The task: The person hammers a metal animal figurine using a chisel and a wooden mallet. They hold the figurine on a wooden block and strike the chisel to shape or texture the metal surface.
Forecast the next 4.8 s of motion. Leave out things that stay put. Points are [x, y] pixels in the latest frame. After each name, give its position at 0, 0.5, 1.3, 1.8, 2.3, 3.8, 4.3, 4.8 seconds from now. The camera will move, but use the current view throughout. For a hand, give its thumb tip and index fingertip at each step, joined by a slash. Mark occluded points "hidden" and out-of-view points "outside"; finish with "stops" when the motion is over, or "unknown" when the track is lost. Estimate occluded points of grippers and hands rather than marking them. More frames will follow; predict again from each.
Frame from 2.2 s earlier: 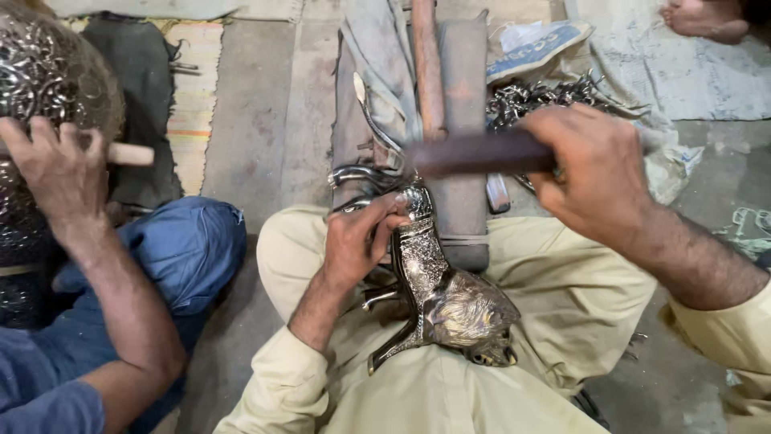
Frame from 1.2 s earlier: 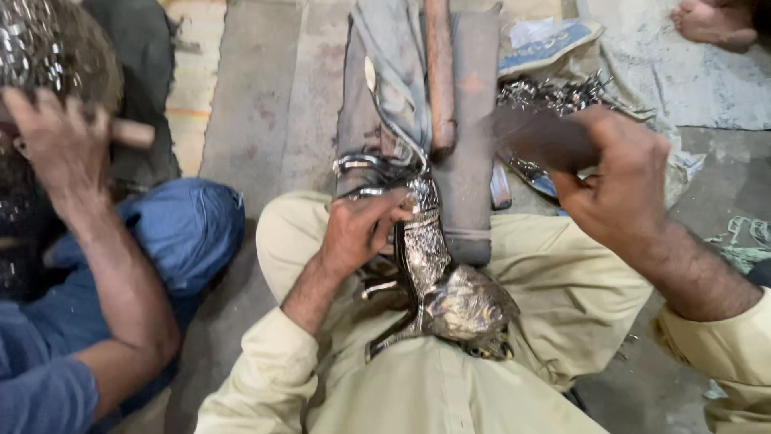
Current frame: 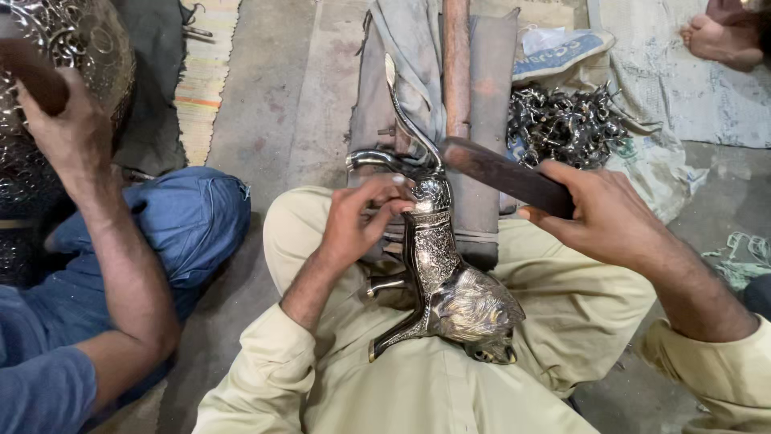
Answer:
dark wooden mallet stick: [536, 190] [578, 157] [543, 142] [575, 161] [563, 172] [554, 153] [578, 176] [530, 171]
small chisel: [400, 193] [407, 188] [411, 194] [412, 194] [414, 200] [415, 190] [417, 187] [410, 183]
left hand: [397, 203]/[399, 176] [403, 200]/[408, 178] [402, 201]/[412, 180] [396, 206]/[412, 186] [399, 208]/[415, 189] [405, 209]/[414, 186] [394, 201]/[412, 180] [405, 199]/[410, 171]
right hand: [529, 214]/[541, 195] [550, 161]/[531, 130] [548, 166]/[537, 131] [555, 172]/[538, 140] [556, 181]/[545, 148] [549, 171]/[557, 136] [569, 190]/[554, 155] [525, 189]/[531, 157]

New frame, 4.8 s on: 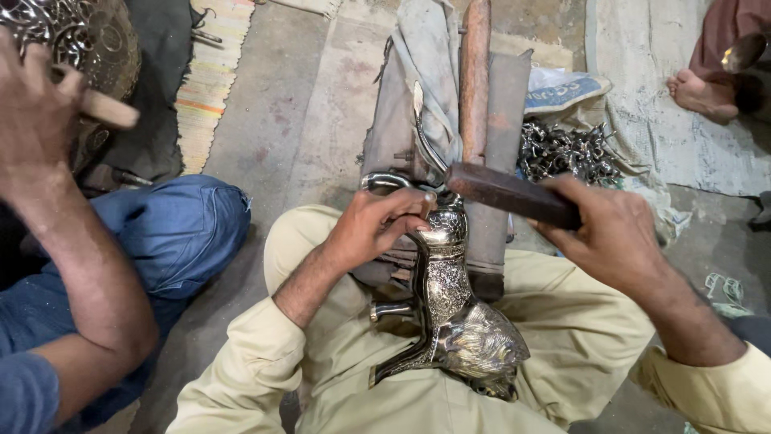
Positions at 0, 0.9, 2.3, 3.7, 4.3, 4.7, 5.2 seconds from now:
dark wooden mallet stick: [545, 205] [572, 195] [576, 175] [560, 287] [533, 308] [533, 325] [556, 258]
small chisel: [426, 207] [427, 213] [431, 210] [338, 219] [391, 225] [402, 225] [427, 220]
left hand: [420, 222]/[429, 196] [415, 222]/[427, 199] [406, 221]/[433, 201] [353, 233]/[346, 209] [405, 245]/[398, 215] [415, 242]/[408, 213] [436, 232]/[427, 203]
right hand: [539, 222]/[546, 192] [561, 205]/[558, 170] [557, 206]/[571, 179] [536, 286]/[536, 282] [514, 300]/[511, 291] [518, 323]/[512, 314] [539, 284]/[534, 254]

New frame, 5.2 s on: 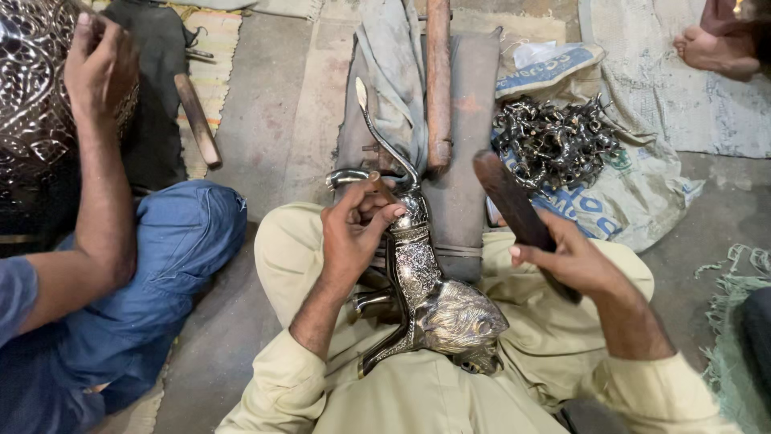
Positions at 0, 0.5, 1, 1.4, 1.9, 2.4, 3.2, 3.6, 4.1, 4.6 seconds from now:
dark wooden mallet stick: [526, 225] [501, 115] [503, 115] [479, 87] [487, 120] [524, 124] [545, 125] [527, 120] [528, 116] [521, 113]
right hand: [510, 252]/[506, 223] [498, 132]/[478, 105] [497, 134]/[478, 99] [499, 130]/[490, 94] [494, 135]/[496, 105] [511, 143]/[500, 113] [531, 139]/[519, 119] [515, 138]/[504, 107] [525, 134]/[509, 99] [527, 125]/[511, 98]

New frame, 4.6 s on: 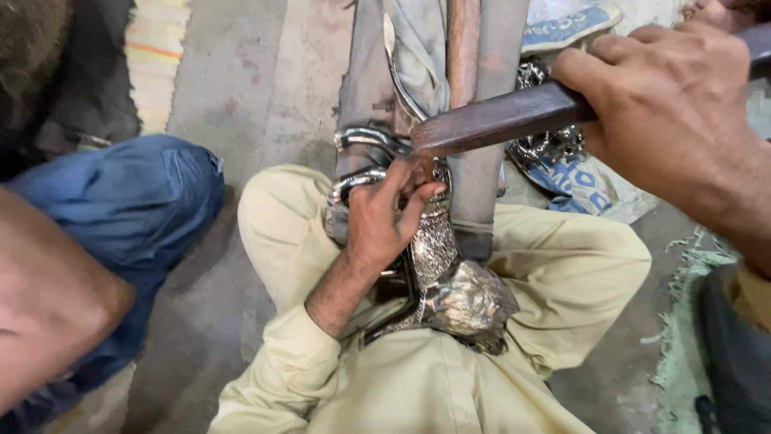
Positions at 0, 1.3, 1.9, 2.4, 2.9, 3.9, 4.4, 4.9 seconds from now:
dark wooden mallet stick: [590, 96] [623, 121] [624, 126] [630, 133] [605, 149] [604, 143] [630, 155] [599, 150]
small chisel: [420, 169] [428, 185] [430, 191] [424, 186] [446, 191] [442, 187] [449, 186] [459, 185]
left hand: [437, 189]/[419, 161] [442, 192]/[430, 180] [437, 193]/[430, 175] [440, 190]/[429, 175] [456, 194]/[453, 180] [453, 196]/[449, 177] [458, 190]/[453, 174] [465, 196]/[462, 162]
right hand: [593, 111]/[583, 79] [601, 139]/[595, 106] [597, 133]/[609, 102] [607, 142]/[614, 117] [618, 155]/[629, 134] [609, 152]/[626, 131] [609, 158]/[621, 139] [612, 156]/[628, 140]

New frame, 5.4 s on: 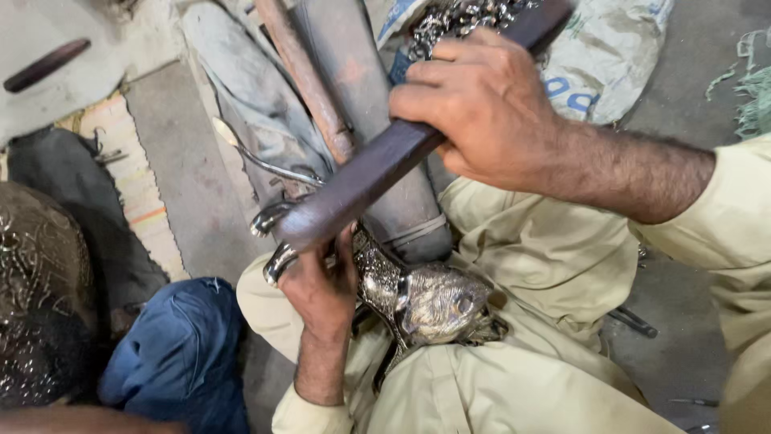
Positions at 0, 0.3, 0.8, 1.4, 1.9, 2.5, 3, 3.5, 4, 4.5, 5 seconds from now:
dark wooden mallet stick: [422, 127] [402, 121] [435, 108] [448, 141] [414, 126] [422, 127] [457, 115] [476, 112] [458, 128] [448, 123] [469, 123]
small chisel: [328, 223] [328, 223] [326, 230] [329, 217] [342, 214] [338, 216] [337, 223] [336, 217] [354, 207] [355, 209] [353, 214]
left hand: [345, 225]/[315, 212] [345, 227]/[314, 212] [341, 228]/[318, 219] [345, 226]/[324, 212] [356, 222]/[335, 209] [352, 227]/[334, 217] [351, 228]/[332, 215] [347, 225]/[328, 211] [368, 219]/[348, 204] [363, 220]/[346, 202] [365, 225]/[348, 208]
right hand: [430, 123]/[410, 109] [426, 114]/[415, 103] [426, 120]/[409, 95] [459, 156]/[444, 127] [437, 131]/[430, 106] [440, 127]/[425, 106] [446, 124]/[434, 109] [460, 123]/[446, 107] [465, 131]/[450, 112] [468, 124]/[452, 108] [461, 122]/[457, 102]

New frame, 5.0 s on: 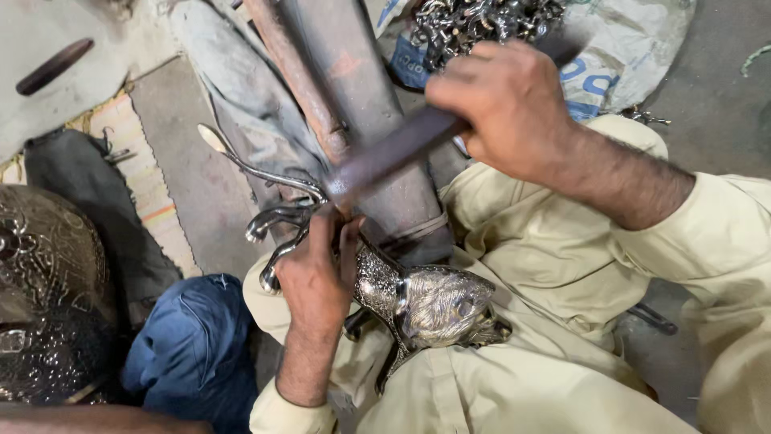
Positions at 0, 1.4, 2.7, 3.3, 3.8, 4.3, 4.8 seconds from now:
dark wooden mallet stick: [455, 117] [511, 256] [460, 314] [496, 281] [546, 275] [488, 116] [221, 142]
small chisel: [341, 217] [219, 261] [228, 238] [269, 304] [256, 278] [247, 223] [256, 219]
engraved metal lion figurine: [377, 283] [377, 283] [370, 254] [380, 237] stops
left hand: [354, 227]/[335, 211] [238, 258]/[219, 249] [239, 234]/[230, 226] [278, 311]/[274, 288] [280, 291]/[260, 264] [271, 228]/[244, 210] [279, 222]/[247, 214]
right hand: [447, 117]/[440, 97] [490, 230]/[493, 205] [470, 266]/[470, 208] [500, 264]/[496, 247] [509, 240]/[504, 234] [490, 142]/[484, 132] [279, 151]/[239, 119]

